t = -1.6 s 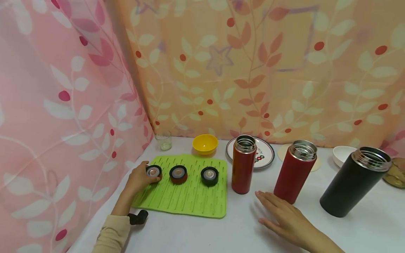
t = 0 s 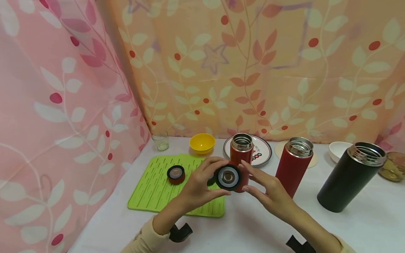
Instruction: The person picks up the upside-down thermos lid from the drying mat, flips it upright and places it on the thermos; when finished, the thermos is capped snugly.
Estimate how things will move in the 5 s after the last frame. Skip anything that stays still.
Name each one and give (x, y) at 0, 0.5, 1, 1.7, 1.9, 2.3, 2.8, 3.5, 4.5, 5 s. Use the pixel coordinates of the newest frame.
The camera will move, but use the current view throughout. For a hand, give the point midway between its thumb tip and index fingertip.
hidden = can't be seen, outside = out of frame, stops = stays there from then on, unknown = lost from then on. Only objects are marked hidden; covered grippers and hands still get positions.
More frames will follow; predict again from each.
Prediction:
glossy orange-red thermos lid with steel top: (230, 177) (238, 177) (238, 176) (241, 173) (240, 172) (233, 147) (240, 135) (243, 135) stops
left hand: (229, 178) (234, 177) (231, 176) (234, 174) (235, 172) (229, 146) (237, 133) stops
right hand: (242, 176) (246, 174) (246, 175) (248, 173) (246, 173) (251, 158) (245, 155) stops

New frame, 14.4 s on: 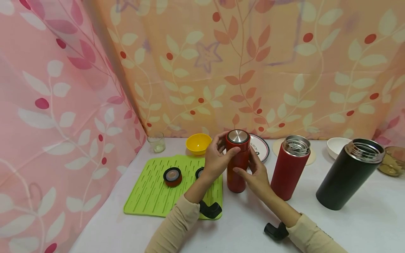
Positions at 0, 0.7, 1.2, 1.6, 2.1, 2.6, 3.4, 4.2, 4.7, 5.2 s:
left hand: (234, 139) (236, 139) (234, 138) (239, 140) (234, 141) (236, 140) (235, 140) (206, 154) (168, 168) (171, 175)

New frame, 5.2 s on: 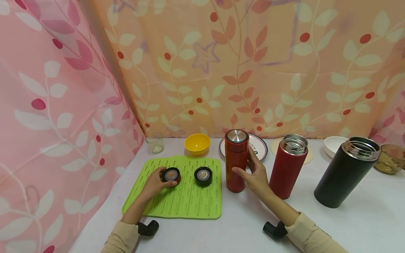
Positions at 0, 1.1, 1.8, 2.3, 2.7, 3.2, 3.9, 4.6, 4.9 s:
matte red thermos lid with steel top: (171, 176) (196, 157) (231, 163) (235, 160) (231, 163) (234, 166) (233, 166) (230, 154) (243, 146)
left hand: (169, 175) (195, 157) (228, 165) (227, 160) (224, 162) (228, 172) (231, 165) (228, 154) (239, 143)
right hand: (241, 155) (245, 151) (244, 157) (243, 158) (240, 163) (243, 160) (241, 166) (298, 147) (300, 159)

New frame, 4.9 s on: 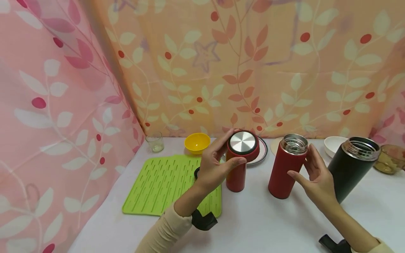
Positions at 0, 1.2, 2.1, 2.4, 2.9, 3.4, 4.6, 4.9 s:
matte red thermos lid with steel top: (244, 145) (297, 138) stops
left hand: (239, 143) (299, 134) (298, 137) (296, 136) (295, 139) (296, 137) (292, 139) (293, 138)

